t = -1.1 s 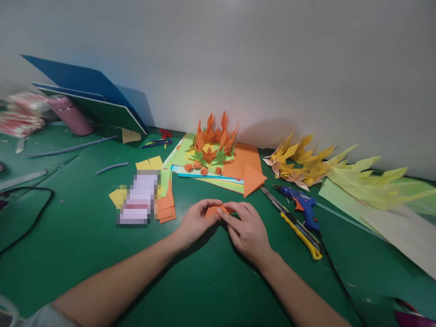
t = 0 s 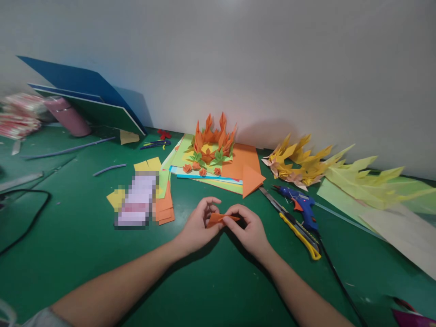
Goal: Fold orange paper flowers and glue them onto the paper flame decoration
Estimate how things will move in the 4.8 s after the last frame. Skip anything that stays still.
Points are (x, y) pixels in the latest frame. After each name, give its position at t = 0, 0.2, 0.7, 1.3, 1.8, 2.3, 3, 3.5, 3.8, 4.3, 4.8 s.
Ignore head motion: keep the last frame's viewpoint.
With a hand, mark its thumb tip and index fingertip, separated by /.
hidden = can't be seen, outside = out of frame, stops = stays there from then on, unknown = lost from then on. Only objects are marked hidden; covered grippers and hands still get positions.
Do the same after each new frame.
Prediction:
small folded orange paper piece: (220, 218) (220, 219) (219, 215) (221, 227) (216, 207) (221, 211) (215, 209) stops
left hand: (229, 225)/(220, 205) (230, 225)/(222, 209) (221, 210)/(212, 202) (231, 221)/(224, 219) (218, 205)/(206, 199) (220, 210)/(216, 205) (220, 210)/(207, 201) (218, 210)/(215, 209) (220, 213)/(221, 210) stops
right hand: (225, 217)/(226, 222) (226, 218)/(227, 224) (227, 215)/(226, 218) (227, 219)/(226, 226) (235, 218)/(234, 212) (224, 223)/(233, 224) (231, 217)/(231, 218) (223, 219)/(223, 220) stops

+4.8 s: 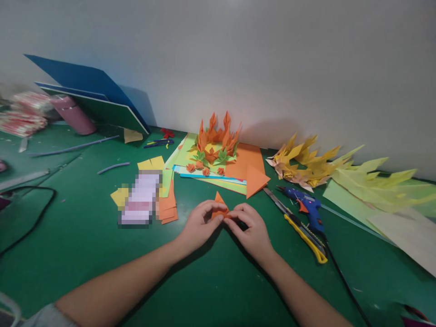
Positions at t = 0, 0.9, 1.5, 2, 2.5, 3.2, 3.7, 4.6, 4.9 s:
small folded orange paper piece: (220, 209) (222, 212) (221, 213) (221, 217) (223, 218) (222, 210) (222, 210) (227, 212) (225, 213)
left hand: (225, 217)/(227, 211) (223, 216)/(226, 214) (225, 216)/(219, 211) (224, 218)/(214, 213) (228, 219)/(217, 216) (227, 216)/(210, 205) (229, 217)/(209, 205) (204, 193)/(214, 201) (227, 212)/(216, 201)
right hand: (225, 218)/(224, 221) (224, 220)/(223, 224) (228, 218)/(230, 221) (227, 219)/(230, 222) (228, 219)/(232, 217) (225, 219)/(229, 220) (226, 218)/(236, 231) (240, 214)/(233, 212) (232, 219)/(224, 214)

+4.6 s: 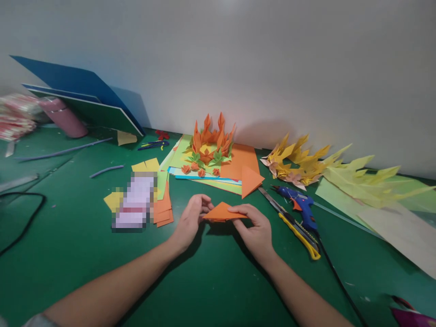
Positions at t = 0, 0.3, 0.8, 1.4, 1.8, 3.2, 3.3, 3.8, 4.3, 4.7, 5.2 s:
small folded orange paper piece: (222, 213) (221, 215) (220, 217) (222, 219) (221, 217) (220, 229) (220, 229) (221, 230) (217, 222) (215, 214) (216, 220)
left hand: (199, 195)/(209, 203) (222, 213)/(212, 202) (221, 216)/(220, 210) (223, 219)/(221, 214) (225, 218)/(213, 203) (198, 200)/(201, 198) (159, 185)/(166, 181) (175, 192)/(180, 186) (224, 218)/(216, 210) (218, 206)/(213, 206) (219, 212)/(218, 208)
right hand: (235, 215)/(229, 213) (228, 220)/(219, 216) (228, 220)/(221, 211) (235, 217)/(220, 207) (233, 214)/(222, 207) (232, 219)/(224, 217) (232, 219)/(225, 216) (231, 220)/(225, 218) (229, 217)/(223, 216) (225, 208)/(220, 205) (226, 211)/(221, 212)

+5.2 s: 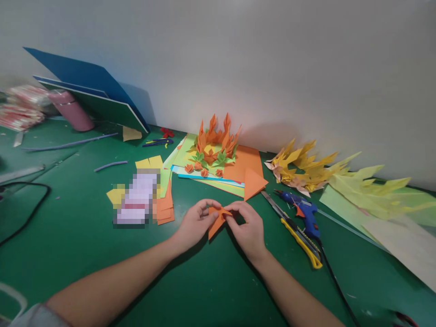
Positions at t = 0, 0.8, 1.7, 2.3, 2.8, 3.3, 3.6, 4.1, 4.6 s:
small folded orange paper piece: (218, 221) (215, 218) (213, 215) (212, 214) (218, 212) (219, 213) (218, 216) stops
left hand: (222, 214)/(221, 210) (224, 217)/(219, 206) (226, 216)/(217, 204) (222, 212)/(215, 201) (227, 217)/(222, 212) (230, 217)/(221, 217) (228, 217)/(219, 217) (221, 206)/(214, 213) (223, 209)/(220, 216)
right hand: (228, 212)/(224, 213) (226, 214)/(217, 211) (227, 216)/(214, 209) (231, 216)/(213, 207) (223, 213)/(225, 214) (225, 212)/(228, 218) (226, 212)/(227, 219) (226, 212)/(225, 214) (224, 212)/(227, 216)

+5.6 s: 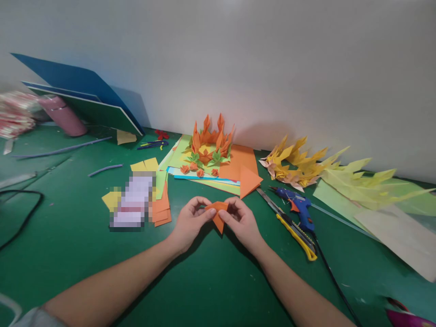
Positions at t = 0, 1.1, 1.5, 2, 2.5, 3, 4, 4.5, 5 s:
small folded orange paper piece: (218, 215) (220, 226) (218, 223) (208, 210) (207, 204) (208, 205) (211, 206) (212, 210) (210, 210)
left hand: (218, 209)/(209, 207) (219, 213)/(213, 219) (218, 208)/(211, 215) (206, 199)/(203, 196) (210, 205)/(197, 192) (208, 198)/(200, 194) (210, 199)/(203, 194) (214, 207)/(211, 201) (214, 209)/(209, 202)
right hand: (219, 212)/(224, 210) (223, 210)/(223, 218) (228, 205)/(223, 215) (212, 222)/(221, 218) (220, 211)/(218, 209) (218, 212)/(219, 216) (222, 211)/(223, 215) (216, 215)/(219, 218) (213, 216)/(217, 219)

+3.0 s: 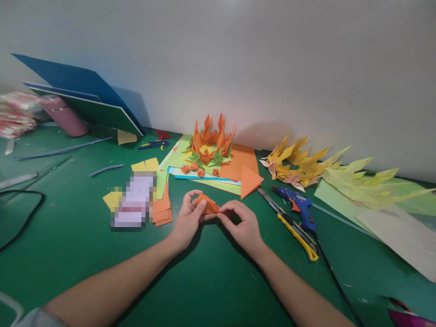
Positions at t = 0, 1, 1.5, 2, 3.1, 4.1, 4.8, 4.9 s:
left hand: (209, 198)/(201, 194) (211, 199)/(204, 194) (215, 206)/(212, 201) (215, 209)/(210, 202) (215, 213)/(216, 204) (216, 215)/(217, 204) stops

